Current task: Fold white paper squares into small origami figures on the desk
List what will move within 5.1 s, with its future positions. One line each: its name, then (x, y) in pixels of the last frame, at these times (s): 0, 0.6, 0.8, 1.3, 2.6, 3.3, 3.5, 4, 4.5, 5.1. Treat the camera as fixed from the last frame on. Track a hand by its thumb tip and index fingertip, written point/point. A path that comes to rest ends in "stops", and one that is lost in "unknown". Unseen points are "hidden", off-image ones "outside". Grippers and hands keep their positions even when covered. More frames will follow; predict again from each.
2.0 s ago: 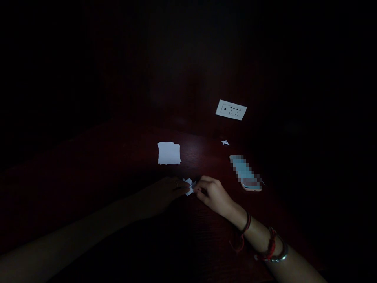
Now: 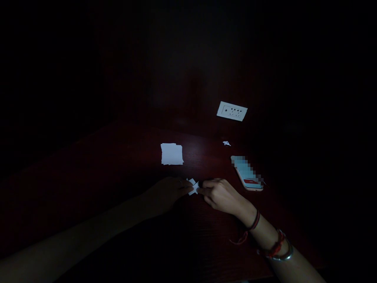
left hand: (179, 196)/(195, 190) (181, 197)/(196, 190) (181, 197)/(196, 191) (183, 196)/(196, 191) (182, 196)/(191, 189) (185, 184)/(191, 183) (187, 179)/(191, 177) (190, 192)/(194, 188) (193, 205)/(200, 198) (185, 195)/(196, 192)
right hand: (204, 195)/(199, 193) (204, 194)/(196, 191) (204, 194)/(196, 191) (203, 195)/(197, 193) (199, 199)/(194, 195) (198, 189)/(195, 176) (197, 186)/(197, 171) (205, 185)/(201, 190) (205, 194)/(197, 191) (200, 196)/(197, 194)

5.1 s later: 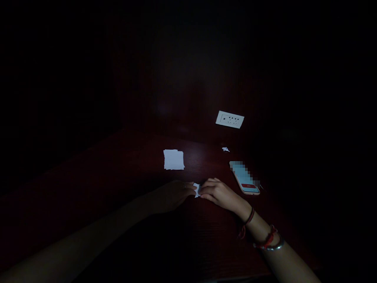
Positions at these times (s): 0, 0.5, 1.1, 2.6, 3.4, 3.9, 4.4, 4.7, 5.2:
right hand: (202, 198)/(199, 196) (203, 192)/(201, 194) (205, 193)/(202, 195) (212, 197)/(201, 196) (210, 198)/(200, 196) (209, 199)/(201, 198) (211, 195)/(200, 191) (210, 195)/(202, 187) (208, 197)/(202, 195)

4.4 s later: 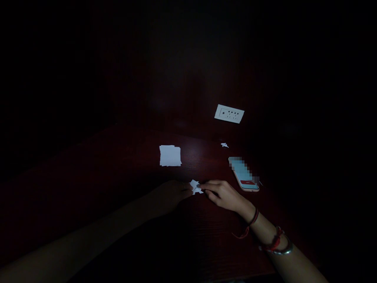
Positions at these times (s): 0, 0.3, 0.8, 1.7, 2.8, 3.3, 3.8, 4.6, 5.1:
right hand: (209, 192)/(198, 188) (208, 192)/(199, 183) (206, 195)/(200, 192) (203, 197)/(199, 194) (201, 190)/(200, 192) (202, 189)/(199, 188) (205, 187)/(198, 188) (207, 195)/(198, 194) (207, 184)/(200, 180)

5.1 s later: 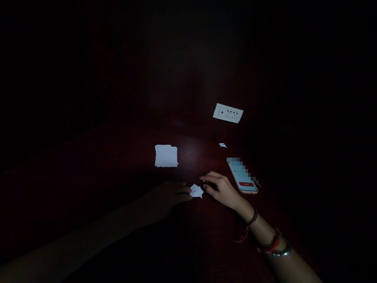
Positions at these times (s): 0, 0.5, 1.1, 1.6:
right hand: (206, 187)/(198, 182) (199, 190)/(194, 181) (197, 188)/(192, 188) (199, 193)/(191, 192)

